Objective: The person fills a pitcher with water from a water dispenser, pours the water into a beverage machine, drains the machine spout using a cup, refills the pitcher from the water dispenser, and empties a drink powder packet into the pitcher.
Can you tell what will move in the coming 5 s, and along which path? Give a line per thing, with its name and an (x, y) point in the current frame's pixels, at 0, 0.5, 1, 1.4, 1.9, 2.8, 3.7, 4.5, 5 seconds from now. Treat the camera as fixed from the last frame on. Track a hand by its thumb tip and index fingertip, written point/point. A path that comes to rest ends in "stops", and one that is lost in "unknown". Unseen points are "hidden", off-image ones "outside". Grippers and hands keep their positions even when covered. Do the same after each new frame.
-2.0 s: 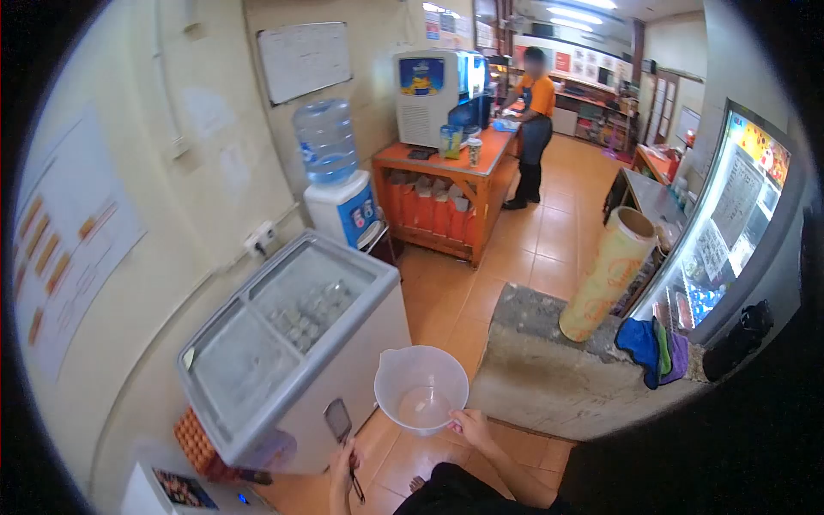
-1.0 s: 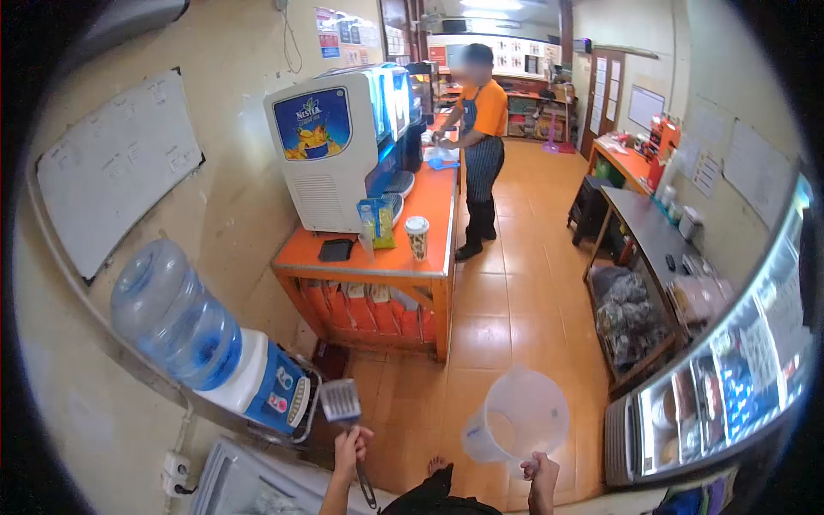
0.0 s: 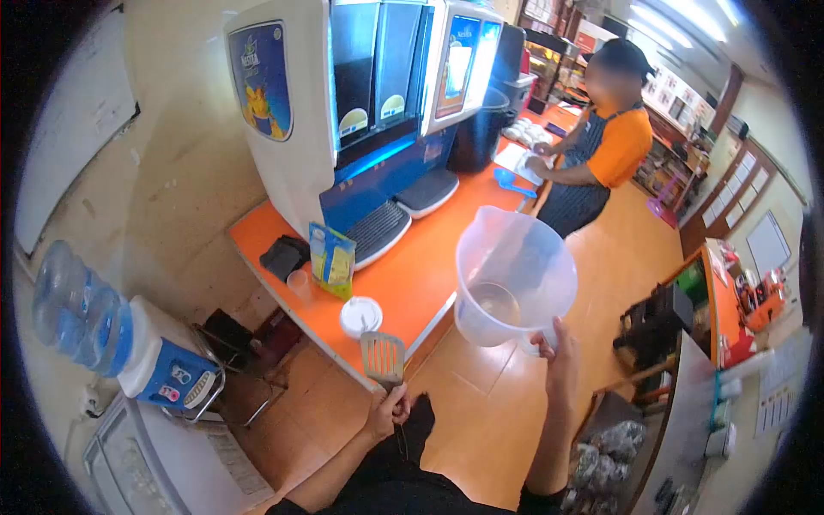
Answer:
large translucent plastic pitcher: (512, 281) (452, 222) (442, 226) stops
slotted metal spatula: (390, 386) (440, 253) (500, 191) (498, 185) (463, 209) (452, 209) stops
yellow and blue drink powder packet: (332, 261) (332, 261) (332, 261) (332, 261) (342, 272) (387, 281) (408, 284) (403, 285) (345, 264)
patterned paper cup with white lid: (360, 319) (360, 319) (360, 319) (360, 319) (360, 319) (360, 319) (378, 307) (431, 295) (435, 306)
left hand: (400, 381)/(403, 405) (436, 238)/(461, 265) (464, 171)/(488, 166) (459, 180)/(465, 215) (335, 245)/(331, 249) (420, 277)/(419, 286) (394, 309)/(353, 301) (423, 294)/(386, 284) (425, 306)/(390, 295)
right hand: (560, 314)/(545, 319) (498, 223)/(492, 239) (562, 189)/(534, 185) (508, 168)/(505, 180) (465, 193)/(465, 196) (411, 280)/(403, 271) (426, 282)/(420, 277) (417, 275)/(414, 276) (352, 237)/(351, 245)

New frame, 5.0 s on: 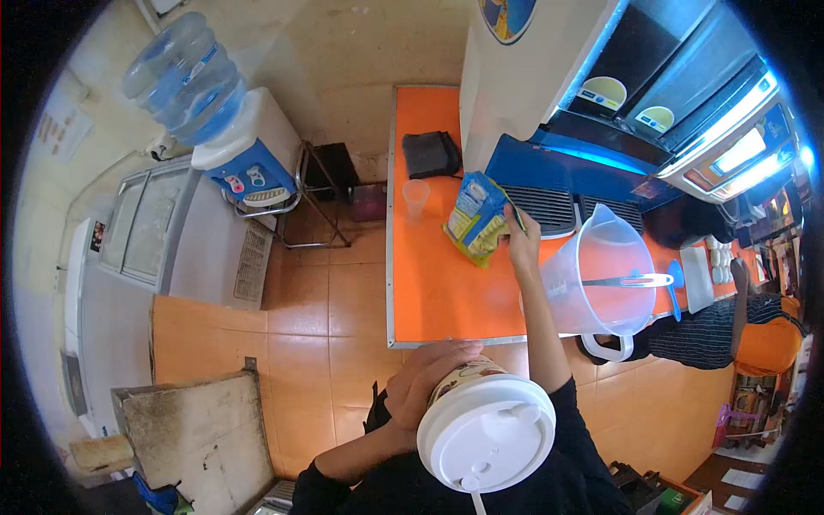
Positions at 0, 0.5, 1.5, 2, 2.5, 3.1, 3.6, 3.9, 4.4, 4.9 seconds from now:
large translucent plastic pitcher: (600, 279) (600, 279) (600, 279) (600, 279) (600, 279) (600, 279) (600, 279) (600, 279) (612, 277) (661, 265)
patterned paper cup with white lid: (484, 426) (471, 405) (526, 395) (507, 389) (438, 363) (415, 253) (414, 181) (419, 178) stops
small clear plastic measuring cup: (416, 197) (416, 197) (585, 206) (553, 207) (593, 201) (625, 216) (637, 224) (645, 229) (657, 239) (763, 283)
left hand: (486, 392)/(467, 346) (476, 375)/(453, 326) (530, 364)/(519, 319) (510, 364)/(498, 318) (441, 331)/(431, 306) (440, 267)/(414, 245) (430, 201)/(417, 182) (421, 203)/(396, 179) (595, 276)/(578, 253) (664, 260)/(641, 238)
right hand: (507, 204)/(499, 208) (495, 213)/(533, 196) (582, 213)/(582, 178) (558, 214)/(556, 200) (564, 205)/(574, 203) (625, 215)/(623, 202) (607, 206)/(609, 204) (605, 203)/(606, 197) (657, 249)/(660, 229) (749, 291)/(765, 276)

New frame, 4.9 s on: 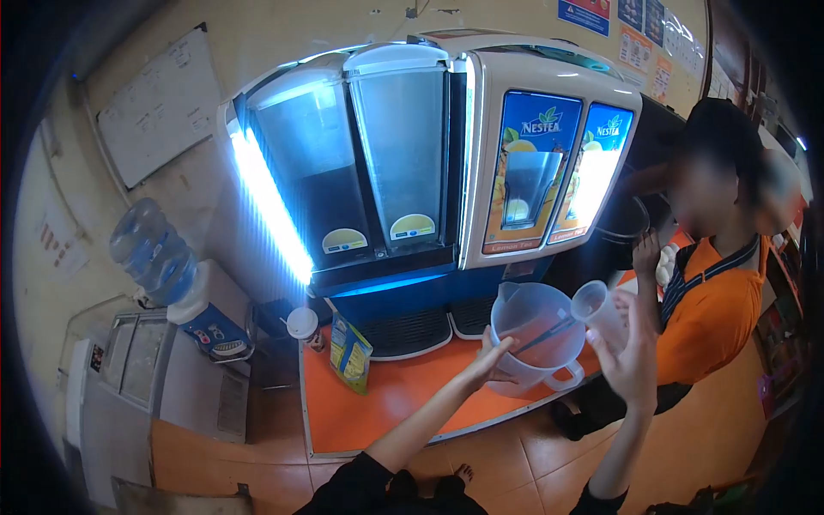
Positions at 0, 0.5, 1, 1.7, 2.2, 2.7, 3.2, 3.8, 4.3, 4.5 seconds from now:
large translucent plastic pitcher: (533, 337) (536, 335) (536, 335) (536, 335) (536, 335) (536, 335) (528, 342) (242, 410) (224, 377) (227, 369)
slotted metal spatula: (541, 337) (541, 337) (541, 337) (604, 330) (595, 365) hidden hidden (307, 430) hidden hidden
small clear plastic measuring cup: (599, 313) (471, 386) (465, 300) (462, 307) (435, 310) (477, 292) (477, 293) hidden hidden hidden
left hand: (514, 336)/(499, 323) (472, 400)/(468, 371) (481, 308)/(469, 292) (508, 359)/(515, 325) (470, 325)/(469, 315) (498, 325)/(498, 303) (469, 348)/(483, 323) (171, 416)/(187, 387) (189, 359)/(200, 357) (199, 354)/(207, 353)
right hand: (599, 327)/(616, 297) (461, 403)/(474, 376) (583, 329)/(593, 332) (652, 340)/(640, 332) (616, 384)/(612, 375) (577, 390)/(576, 386) (566, 352)/(561, 369) (264, 398)/(278, 418) (221, 344)/(226, 357) (227, 339)/(231, 355)

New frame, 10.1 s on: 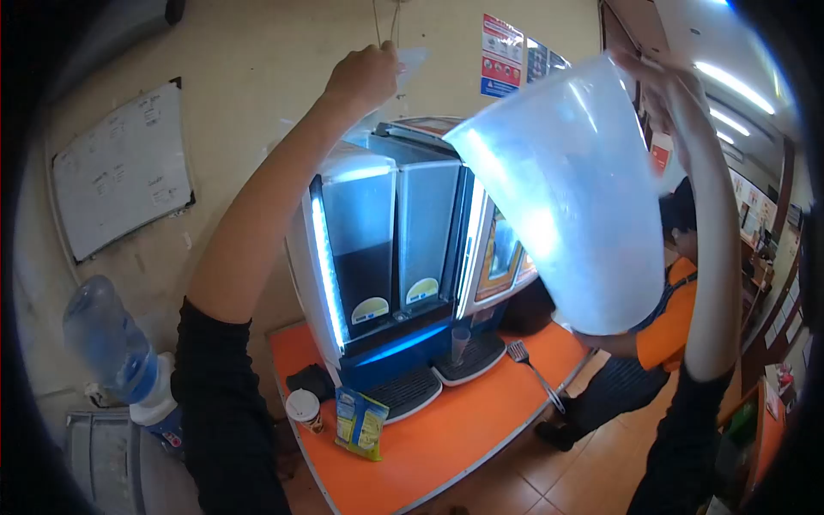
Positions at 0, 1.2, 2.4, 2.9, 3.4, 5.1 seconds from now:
large translucent plastic pitcher: (573, 193) (464, 78) (608, 218) (537, 366) (537, 368) hidden
translucent beverage tank lid with label: (393, 75) (336, 43) (415, 102) (418, 109) (400, 78) hidden
left hand: (402, 65)/(383, 60) (317, 6)/outside (400, 82)/(413, 65) (397, 87)/(411, 77) (389, 31)/(398, 20) unknown
right hand: (622, 55)/(635, 84) (390, 34)/(404, 19) (675, 140)/(685, 120) (585, 356)/(588, 373) (573, 371)/(568, 381) unknown

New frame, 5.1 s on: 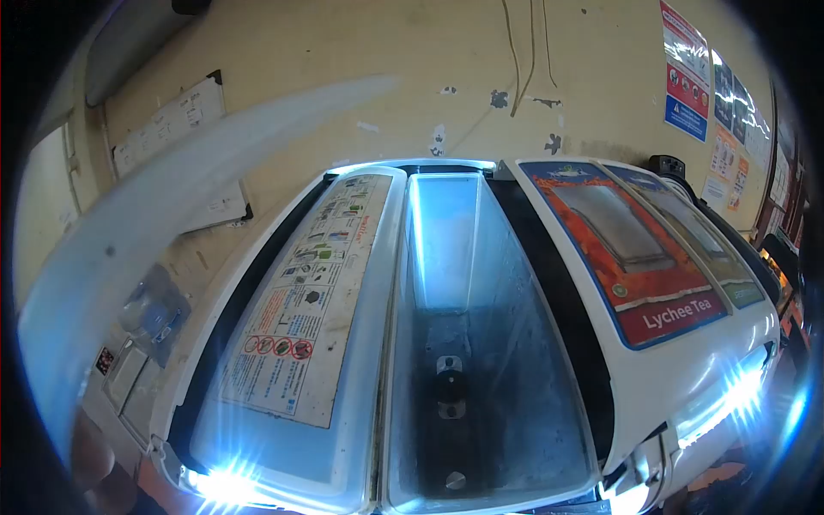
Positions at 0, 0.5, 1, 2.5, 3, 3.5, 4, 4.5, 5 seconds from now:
large translucent plastic pitcher: hidden hidden outside (227, 470) (240, 447) (242, 451) (238, 451) stops

